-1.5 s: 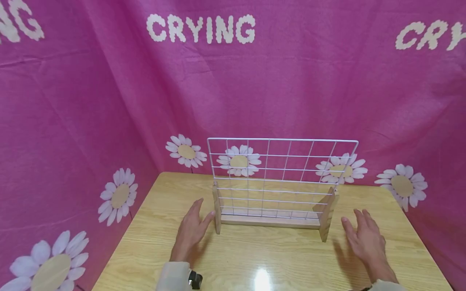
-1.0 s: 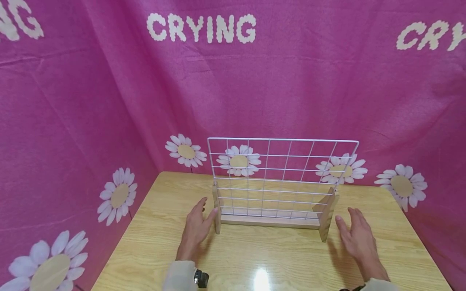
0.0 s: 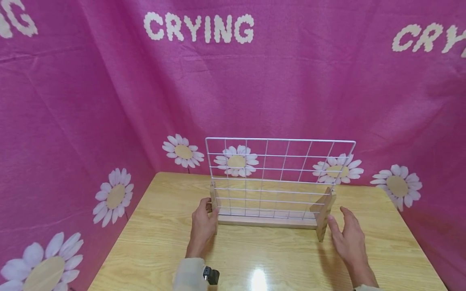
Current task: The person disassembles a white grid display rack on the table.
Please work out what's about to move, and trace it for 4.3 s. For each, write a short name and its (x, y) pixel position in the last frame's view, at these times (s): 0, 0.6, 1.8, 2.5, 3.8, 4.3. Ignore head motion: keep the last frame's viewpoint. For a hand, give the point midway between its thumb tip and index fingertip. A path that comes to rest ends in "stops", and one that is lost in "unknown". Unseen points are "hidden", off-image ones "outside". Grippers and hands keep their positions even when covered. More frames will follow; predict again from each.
right hand: (334, 208) (327, 204) (288, 185) (274, 178) (269, 177) (269, 177)

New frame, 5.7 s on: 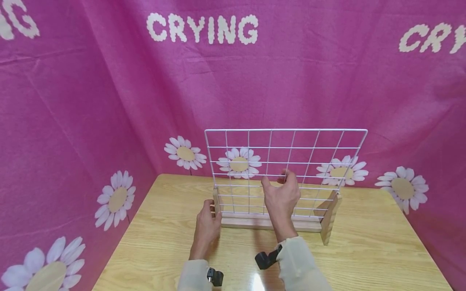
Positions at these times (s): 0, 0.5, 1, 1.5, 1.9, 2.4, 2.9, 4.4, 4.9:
white wire grid panel: (277, 175) (278, 173) (278, 170) (279, 167) (279, 165) (280, 162) (280, 161) (282, 152) (281, 150)
right hand: (274, 173) (275, 171) (275, 168) (276, 165) (276, 164) (276, 161) (276, 159) (278, 152) (278, 149)

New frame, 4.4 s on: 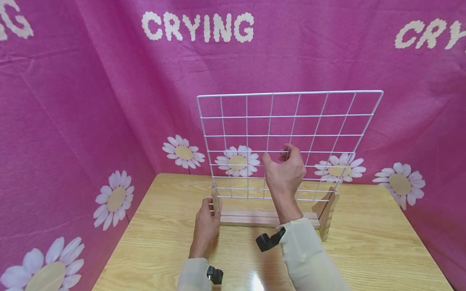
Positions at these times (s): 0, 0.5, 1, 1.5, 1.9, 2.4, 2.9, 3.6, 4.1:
white wire grid panel: (279, 150) (278, 148) (277, 144) (281, 140) (287, 137) (299, 140) (313, 143) (331, 147) (339, 151)
right hand: (275, 150) (275, 147) (274, 143) (278, 137) (283, 135) (294, 138) (308, 140) (326, 143) (334, 147)

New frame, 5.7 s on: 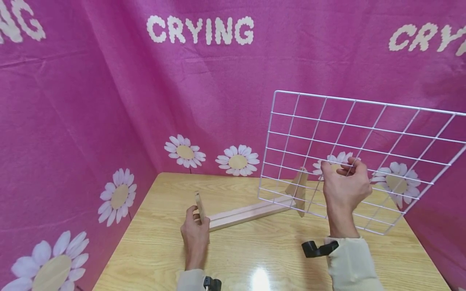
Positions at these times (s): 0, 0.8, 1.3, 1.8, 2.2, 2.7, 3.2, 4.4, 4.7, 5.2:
white wire grid panel: (342, 164) (342, 167) (341, 167) (344, 169) (347, 171) (347, 173) (351, 175) (353, 178) stops
left hand: (206, 209) (204, 211) (204, 214) (205, 218) (203, 217) (199, 216) (199, 208) (203, 212) (203, 214) (203, 219)
right hand: (336, 158) (336, 161) (335, 162) (338, 164) (339, 165) (342, 167) (346, 169) (348, 172) stops

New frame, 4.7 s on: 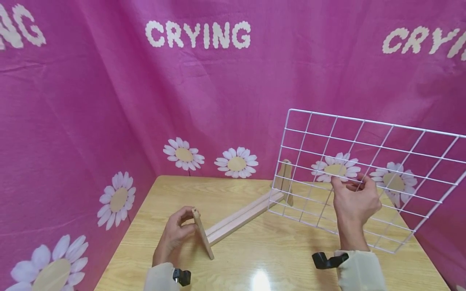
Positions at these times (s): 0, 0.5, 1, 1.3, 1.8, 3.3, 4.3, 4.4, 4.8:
white wire grid panel: (349, 179) (348, 181) (348, 180) (347, 181) (346, 182) (344, 186) stops
wooden rack stand: (246, 214) (244, 215) (242, 216) (241, 215) (240, 215) stops
left hand: (202, 216) (202, 220) (202, 225) (203, 226) (203, 229) (209, 239) (221, 243) stops
right hand: (345, 173) (345, 174) (344, 174) (343, 175) (342, 176) (337, 179) stops

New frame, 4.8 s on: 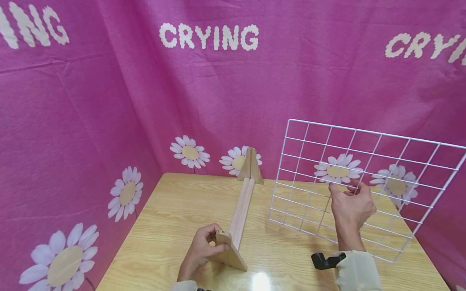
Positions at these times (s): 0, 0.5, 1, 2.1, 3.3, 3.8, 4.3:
white wire grid panel: (347, 187) (347, 188) (343, 189) (331, 198) (319, 208) (318, 214) (316, 218)
left hand: (229, 238) (235, 238) (240, 239) (236, 238) (216, 226) (212, 222) (212, 222)
right hand: (342, 179) (340, 181) (335, 183) (325, 188) (312, 203) (310, 209) (307, 213)

